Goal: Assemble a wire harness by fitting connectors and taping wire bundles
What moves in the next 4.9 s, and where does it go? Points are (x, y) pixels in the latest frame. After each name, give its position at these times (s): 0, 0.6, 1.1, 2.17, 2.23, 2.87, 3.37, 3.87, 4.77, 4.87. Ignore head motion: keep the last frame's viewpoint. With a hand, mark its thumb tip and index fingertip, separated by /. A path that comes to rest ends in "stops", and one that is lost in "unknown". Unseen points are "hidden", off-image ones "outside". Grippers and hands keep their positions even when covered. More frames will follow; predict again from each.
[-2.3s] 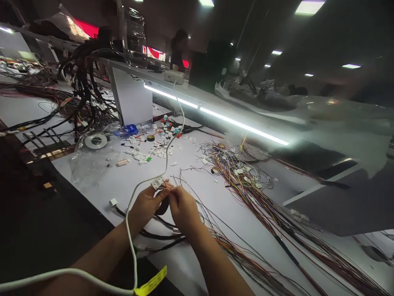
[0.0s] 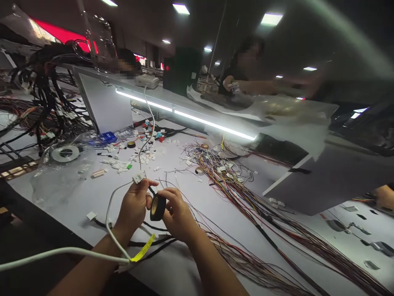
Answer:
black tape roll: (158, 207) (172, 198) (171, 204) (173, 218) (186, 209) hidden hidden (214, 205) stops
branched wire harness: (172, 238) (186, 237) (187, 233) (176, 237) (185, 233) (182, 235) (182, 235) (180, 247) (172, 228) (175, 227)
left hand: (149, 180)/(155, 184) (160, 192)/(165, 194) (161, 187)/(167, 190) (173, 198)/(173, 207) (172, 198)/(173, 205) (175, 207)/(174, 209) (164, 213)/(154, 227) (123, 185)/(124, 182) (135, 158)/(135, 158) (146, 164)/(147, 166)
right hand: (165, 212)/(159, 196) (178, 200)/(182, 189) (182, 205)/(185, 188) (180, 218)/(172, 210) (184, 210)/(178, 204) (168, 221)/(169, 220) (215, 212)/(204, 207) (175, 206)/(169, 191) (164, 175)/(164, 176) (166, 173)/(166, 175)

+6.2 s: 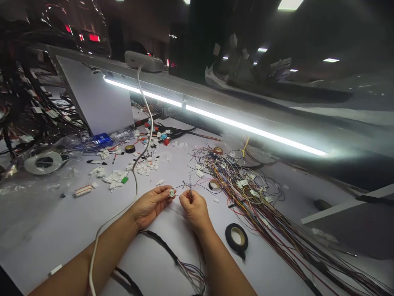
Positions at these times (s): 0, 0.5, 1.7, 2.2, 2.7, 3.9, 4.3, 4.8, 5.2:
branched wire harness: (196, 284) (198, 286) (199, 295) outside stops
left hand: (170, 192)/(170, 188) (173, 194)/(173, 191) (173, 193)/(174, 191) (175, 196)/(175, 196) (171, 195)/(173, 188) (175, 196)/(175, 192) (176, 197)/(177, 193) (175, 194)/(176, 197) (176, 195)/(174, 199)

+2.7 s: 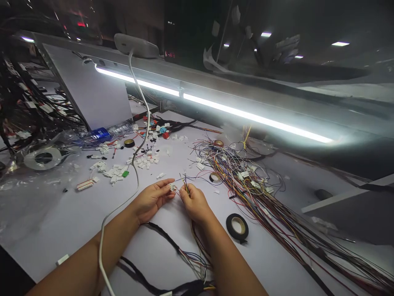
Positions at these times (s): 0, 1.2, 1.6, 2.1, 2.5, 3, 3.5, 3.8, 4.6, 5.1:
left hand: (171, 188)/(173, 181) (175, 188)/(175, 185) (176, 189)/(177, 185) (175, 187)/(176, 190) (176, 188)/(174, 192) (172, 188)/(175, 184) (176, 191)/(177, 187) (175, 190)/(176, 187) (178, 193)/(178, 189) (175, 190)/(175, 187)
right hand: (181, 190)/(181, 196) (180, 190)/(181, 196) (179, 192)/(180, 197) (179, 192)/(177, 197) (177, 193)/(177, 196) (180, 192)/(179, 196) (179, 194)/(178, 198) (178, 193)/(177, 197) (179, 193)/(178, 198) (183, 187)/(179, 186)

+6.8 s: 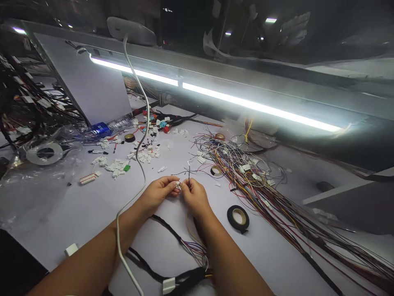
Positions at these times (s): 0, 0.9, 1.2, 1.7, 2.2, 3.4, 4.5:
right hand: (183, 184)/(182, 189) (181, 186)/(180, 190) (181, 185)/(179, 189) (186, 181)/(181, 184) (178, 189)/(176, 183) (182, 185)/(179, 186) (183, 186)/(179, 187)

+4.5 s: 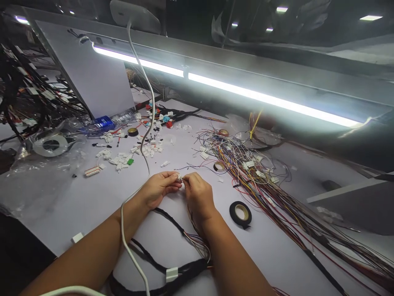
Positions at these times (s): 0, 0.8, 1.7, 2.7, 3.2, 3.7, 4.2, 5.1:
black tape roll: (240, 213) (240, 213) (240, 213) (240, 213) (240, 213) (240, 213) (240, 213) (186, 202)
branched wire harness: (202, 265) (201, 266) (201, 264) (202, 265) (201, 266) (193, 242) outside outside
small white connector: (180, 178) (178, 177) (177, 176) (178, 177) (178, 179) (159, 171) (114, 219) (118, 221)
left hand: (180, 177)/(180, 177) (180, 178)/(178, 175) (177, 175)/(179, 173) (179, 175)/(178, 175) (180, 176)/(179, 174) (161, 175)/(164, 170) (109, 225)/(134, 206) (133, 236)/(133, 225)
right hand: (186, 180)/(182, 182) (184, 181)/(180, 182) (184, 182)/(182, 184) (182, 182)/(181, 184) (182, 183)/(181, 183) (168, 187)/(167, 191) (137, 242)/(142, 253) (193, 217)/(186, 205)

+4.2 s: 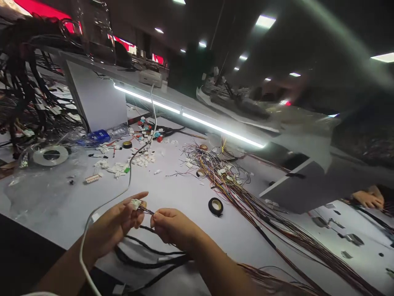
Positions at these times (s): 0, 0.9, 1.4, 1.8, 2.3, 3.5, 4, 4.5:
black tape roll: (215, 206) (180, 197) (160, 202) (148, 213) (150, 218) (188, 208) (177, 224) (178, 240)
branched wire harness: (183, 259) (186, 270) (186, 270) (188, 265) (175, 263) (193, 247) (191, 250) (200, 259)
small white connector: (135, 204) (137, 206) (137, 212) (137, 199) (138, 200) (147, 193) (164, 180) (167, 203)
left hand: (136, 205)/(146, 198) (148, 216)/(148, 208) (150, 215)/(149, 212) (146, 203)/(150, 201) (147, 202)/(150, 203) (158, 195)/(161, 196) (179, 200)/(182, 202) (187, 219)/(191, 221)
right hand: (154, 215)/(154, 226) (186, 203)/(182, 194) (164, 204)/(160, 200) (155, 208)/(156, 192) (156, 214)/(152, 203) (184, 207)/(182, 203) (185, 224)/(184, 207) unknown

